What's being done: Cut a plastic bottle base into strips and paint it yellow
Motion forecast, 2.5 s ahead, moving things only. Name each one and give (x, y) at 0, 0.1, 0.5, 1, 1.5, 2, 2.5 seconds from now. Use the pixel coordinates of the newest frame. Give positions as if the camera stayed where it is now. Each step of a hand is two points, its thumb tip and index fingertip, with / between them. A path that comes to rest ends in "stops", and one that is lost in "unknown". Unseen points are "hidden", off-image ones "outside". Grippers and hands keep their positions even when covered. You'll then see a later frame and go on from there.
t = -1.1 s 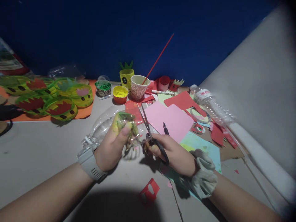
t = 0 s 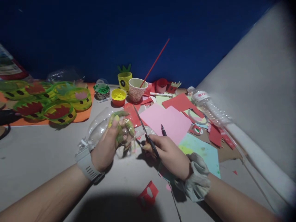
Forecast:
left hand: (125, 116)/(131, 117) (125, 117)/(129, 115) (123, 117)/(130, 129) (124, 112)/(129, 127) (122, 119)/(132, 135) (128, 123)/(133, 130) unknown
right hand: (141, 145)/(150, 153) (142, 147)/(151, 153) (141, 147)/(150, 153) (140, 144)/(149, 152) (146, 148)/(148, 155) (141, 148)/(149, 153) (147, 142)/(149, 153)

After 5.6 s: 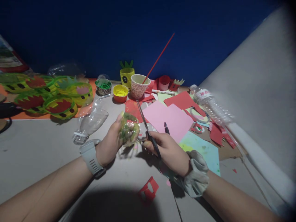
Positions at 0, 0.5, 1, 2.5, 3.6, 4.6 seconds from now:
black-handled scissors: (148, 131) (162, 122) (169, 126) (150, 131) (153, 133) (147, 131)
clear plastic bottle base: (130, 130) (131, 130) (145, 134) (133, 129) (130, 129) (129, 126)
left hand: (125, 111)/(133, 119) (123, 106)/(139, 121) (155, 146)/(150, 120) (137, 125)/(137, 125) (129, 123)/(138, 122) (127, 119)/(132, 131)
right hand: (141, 143)/(151, 149) (151, 136)/(145, 132) (153, 149)/(147, 124) (149, 144)/(149, 150) (153, 155)/(143, 153) (150, 142)/(156, 150)

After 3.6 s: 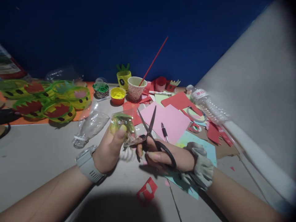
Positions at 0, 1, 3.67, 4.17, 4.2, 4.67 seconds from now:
black-handled scissors: (148, 134) (143, 133) stops
clear plastic bottle base: (126, 131) (125, 128) hidden (123, 125) stops
left hand: (125, 125)/(134, 124) (123, 121)/(129, 132) unknown
right hand: (148, 155)/(140, 154) (146, 143)/(153, 151) (141, 143)/(145, 152) (140, 142)/(149, 149) stops

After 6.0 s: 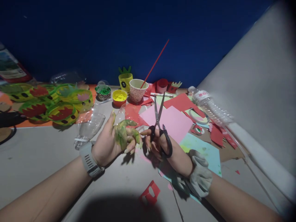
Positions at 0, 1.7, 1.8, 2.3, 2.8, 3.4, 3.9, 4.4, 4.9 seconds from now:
black-handled scissors: (158, 125) (157, 125) (164, 125) (167, 125) (171, 125) (173, 127) (169, 130) (156, 131) (150, 138)
clear plastic bottle base: (124, 126) (128, 130) (137, 137) (144, 146) (148, 138) (148, 138) (146, 139) (135, 135) (135, 136)
left hand: (116, 112)/(136, 127) (121, 113)/(138, 142) (124, 114)/(142, 142) (136, 125)/(139, 121) (147, 135)/(148, 122) (148, 140)/(153, 128) (143, 138)/(150, 130) (132, 123)/(137, 125) (130, 125)/(137, 124)
right hand: (159, 132)/(143, 135) (152, 132)/(147, 139) (150, 150)/(145, 131) (149, 149)/(148, 128) (152, 145)/(151, 127) (153, 148)/(153, 134) (151, 152)/(156, 137) (157, 141)/(152, 150) (149, 151)/(150, 157)

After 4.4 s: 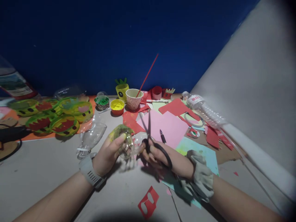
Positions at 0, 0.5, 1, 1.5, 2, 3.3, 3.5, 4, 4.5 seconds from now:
black-handled scissors: (149, 138) (144, 145) (144, 143) (160, 128) (159, 139) (161, 136) (163, 132) (158, 133) (152, 133)
clear plastic bottle base: (130, 142) (130, 143) (130, 142) (135, 142) (139, 144) (140, 143) (140, 143) (135, 146) (130, 140)
left hand: (126, 132)/(131, 133) (125, 134)/(132, 132) (122, 132)/(131, 133) (140, 144)/(134, 133) (141, 146)/(137, 149) (139, 147)/(139, 139) (148, 158)/(140, 132) (146, 162)/(136, 133) (144, 150)/(131, 127)
right hand: (149, 147)/(147, 156) (143, 157)/(146, 162) (138, 154)/(151, 159) (151, 138)/(143, 137) (138, 154)/(142, 143) (142, 145)/(139, 134) (146, 144)/(138, 135) (145, 145)/(134, 144) (145, 142)/(142, 154)

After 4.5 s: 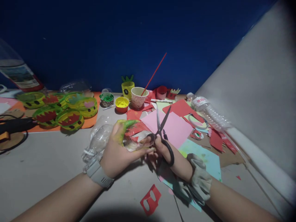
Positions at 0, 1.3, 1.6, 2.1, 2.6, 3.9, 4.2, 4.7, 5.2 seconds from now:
black-handled scissors: (159, 132) (155, 133) (151, 138) (153, 140) (151, 139) (153, 136) (153, 138) (152, 137) (152, 135)
clear plastic bottle base: (136, 137) hidden (133, 134) (140, 134) (135, 131) (136, 131) (138, 132) (137, 131) (134, 131)
right hand: (153, 140)/(147, 151) (153, 139)/(147, 150) (150, 148)/(152, 158) (152, 148)/(149, 161) (150, 147)/(153, 157) (152, 144)/(150, 155) (152, 143)/(150, 157) (147, 146)/(152, 154) (147, 144)/(153, 154)

